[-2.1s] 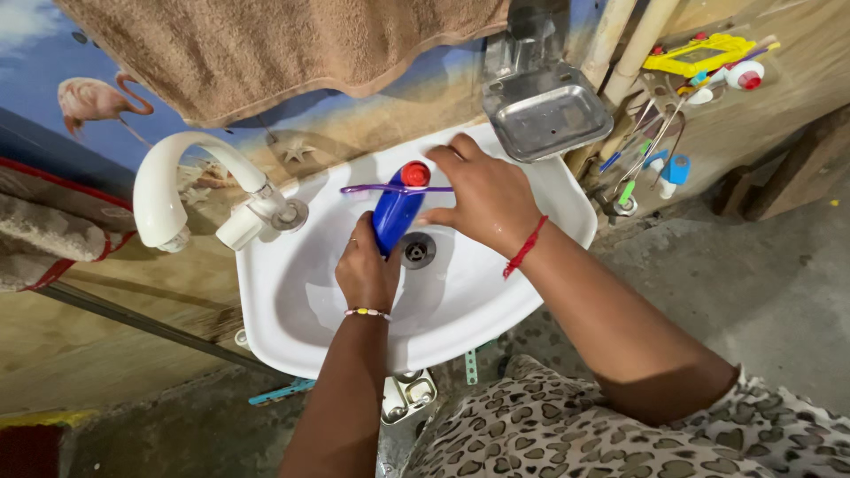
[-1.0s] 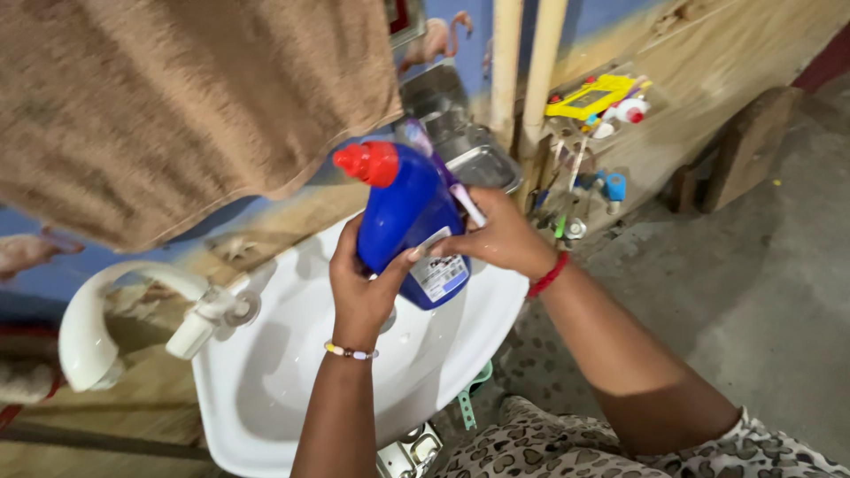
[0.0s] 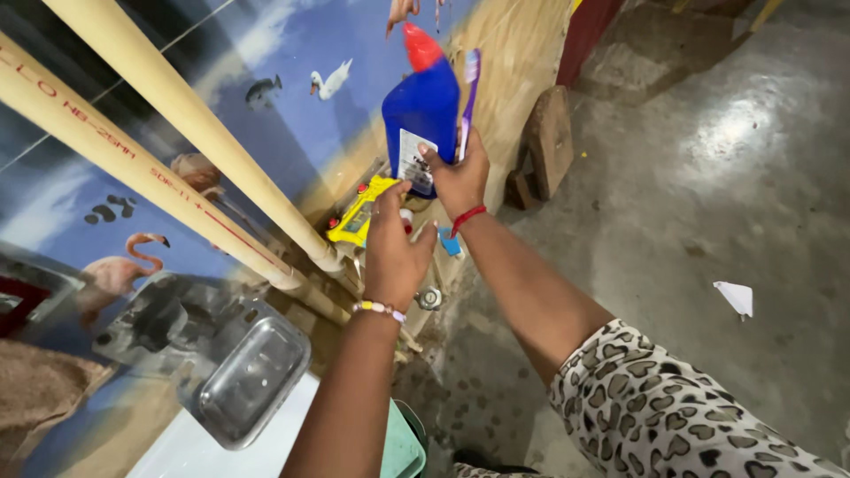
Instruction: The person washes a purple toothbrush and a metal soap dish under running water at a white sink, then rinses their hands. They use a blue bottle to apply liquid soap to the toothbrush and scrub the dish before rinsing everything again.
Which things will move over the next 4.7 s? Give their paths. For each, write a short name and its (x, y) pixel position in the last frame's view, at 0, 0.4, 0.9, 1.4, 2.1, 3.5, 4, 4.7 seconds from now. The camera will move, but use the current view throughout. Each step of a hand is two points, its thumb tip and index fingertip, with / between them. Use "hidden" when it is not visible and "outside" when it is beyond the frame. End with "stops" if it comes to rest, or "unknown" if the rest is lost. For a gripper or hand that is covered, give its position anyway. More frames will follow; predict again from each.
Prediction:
blue bottle with red cap: (422, 119) (424, 114) (457, 107) (477, 111) (485, 103) (497, 289) stops
purple toothbrush: (469, 106) (467, 89) hidden hidden (541, 116) outside outside outside
left hand: (434, 226)/(407, 187) (407, 226)/(382, 196) (374, 255)/(350, 226) (363, 283)/(337, 254) (270, 378)/(255, 361) outside outside outside
right hand: (426, 146)/(448, 130) (433, 143)/(446, 112) (425, 141)/(443, 110) (448, 152)/(479, 109) (488, 151)/(520, 128) outside outside outside

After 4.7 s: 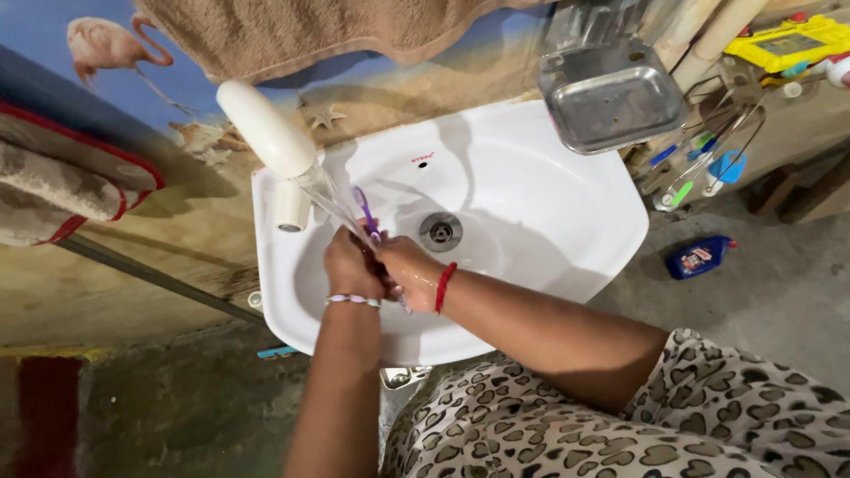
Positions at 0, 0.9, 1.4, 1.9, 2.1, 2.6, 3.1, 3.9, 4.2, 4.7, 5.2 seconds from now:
purple toothbrush: (371, 223) (490, 223) (471, 220) (458, 241) (459, 206) (456, 149) (632, 112) (649, 66) (623, 66) (595, 58) (659, 69)
white plastic swivel faucet: (276, 143) (296, 137) (287, 138) stops
left hand: (353, 224)/(367, 222) (311, 206)/(295, 199) (339, 244)/(285, 219) (356, 265)/(337, 246) (355, 264)/(342, 250) (356, 261)/(346, 250) (401, 250)/(394, 236) (492, 228)/(496, 211) (495, 230)/(499, 214) (497, 221)/(500, 208) (584, 98)/(547, 105)
right hand: (371, 250)/(366, 257) (518, 234)/(503, 231) (509, 227)/(480, 221) (497, 247)/(460, 240) (505, 214)/(467, 206) (493, 183)/(461, 152) (646, 168)/(628, 122) (665, 109)/(655, 72) (644, 115)/(630, 70) (647, 83)/(613, 61) (687, 72)/(679, 62)

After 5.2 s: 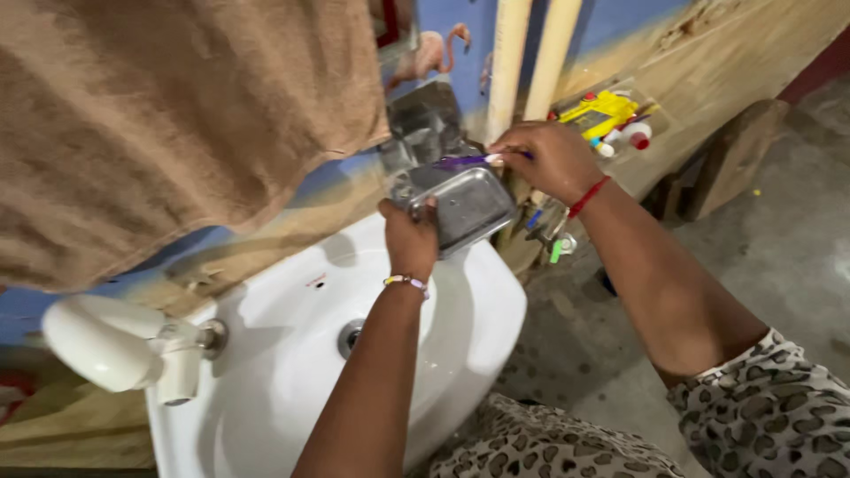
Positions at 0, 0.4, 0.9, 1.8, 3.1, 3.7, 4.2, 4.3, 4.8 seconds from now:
purple toothbrush: (478, 161) (445, 159) (466, 168) (430, 195) (432, 160) (482, 157) (493, 153) (496, 163) (447, 200)
left hand: (431, 193)/(405, 203) (428, 195)/(403, 199) (422, 207)/(402, 208) (421, 204)/(404, 201) (418, 201)/(403, 206) stops
right hand: (500, 159)/(492, 151) (476, 160)/(472, 159) (490, 169)/(483, 169) (486, 206)/(450, 188) (475, 212)/(448, 167) (529, 169)/(496, 155) (538, 167)/(514, 158) (538, 179)/(513, 166) (496, 227)/(469, 206)

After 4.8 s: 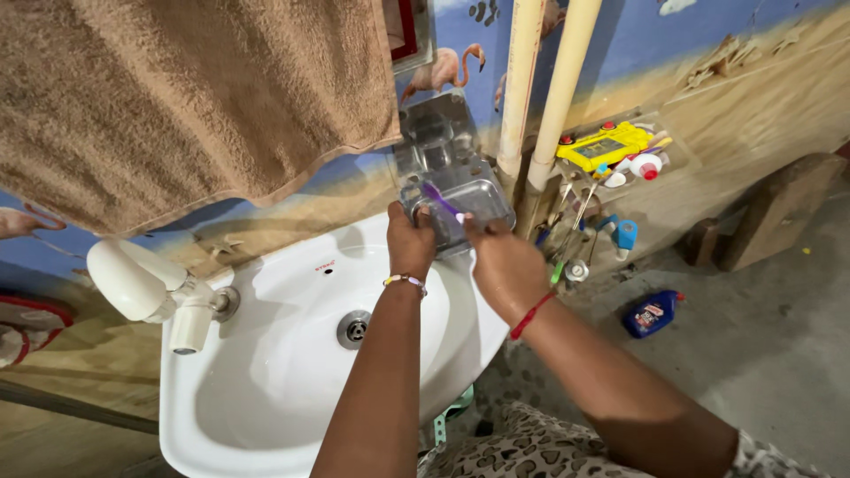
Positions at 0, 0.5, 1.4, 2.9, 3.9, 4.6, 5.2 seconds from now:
purple toothbrush: (450, 208) (460, 188) (460, 163) (426, 228) (491, 249) (447, 263) (471, 261)
left hand: (423, 205)/(412, 208) (422, 206)/(412, 207) (423, 203)/(409, 206) (395, 212)/(427, 194) (393, 216)/(422, 197) stops
right hand: (494, 240)/(471, 217) (501, 204)/(481, 192) (496, 163)/(484, 164) (472, 261)/(462, 244) (522, 289)/(519, 269) (494, 307)/(480, 280) (516, 300)/(503, 273)

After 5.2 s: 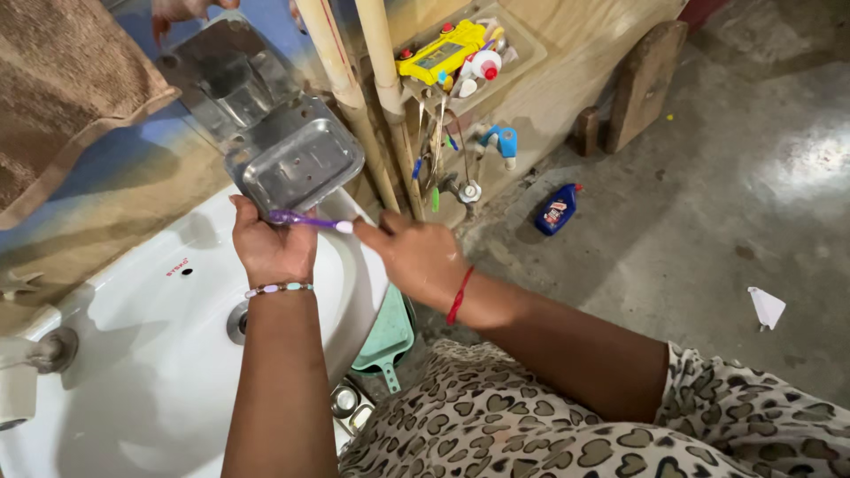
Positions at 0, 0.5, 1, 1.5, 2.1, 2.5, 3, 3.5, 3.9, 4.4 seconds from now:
purple toothbrush: (323, 223) (268, 206) (309, 193) (311, 129) (256, 175) (249, 197) (242, 248) (215, 331) (191, 256) (198, 246)
left hand: (235, 194)/(254, 168) (232, 194)/(254, 171) (236, 198)/(257, 172) (237, 196)/(258, 171) (249, 194)/(264, 175) (255, 197)/(268, 174) (208, 272)/(212, 258) (135, 397)/(129, 385) (120, 406)/(93, 392) (114, 404)/(68, 404)
right hand: (385, 249)/(363, 225) (320, 244)/(311, 217) (355, 208)/(349, 199) (347, 160)/(342, 154) (312, 193)/(299, 183) (304, 199)/(277, 190) (299, 264)/(273, 240) (244, 330)/(234, 325) (254, 279)/(208, 261) (258, 273)/(216, 251)

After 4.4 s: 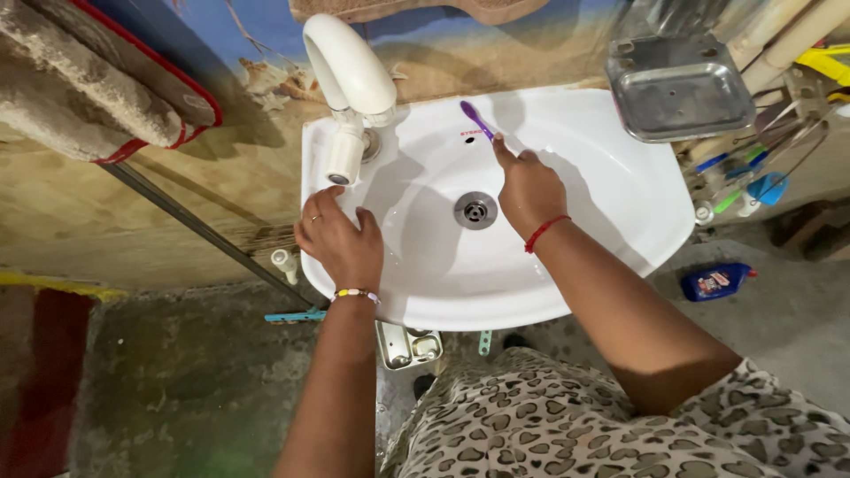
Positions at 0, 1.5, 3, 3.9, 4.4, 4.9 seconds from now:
purple toothbrush: (483, 126) (487, 217) (490, 284) (484, 286) (534, 281) (499, 267)
left hand: (360, 211)/(338, 188) (365, 217)/(346, 195) (367, 218)/(359, 203) (358, 203)/(354, 197) (411, 222)/(394, 205) (469, 220)/(462, 227)
right hand: (512, 181)/(491, 140) (518, 219)/(498, 208) (517, 270)/(497, 273) (509, 266)/(494, 268) (561, 263)/(548, 265) (534, 259)/(515, 259)

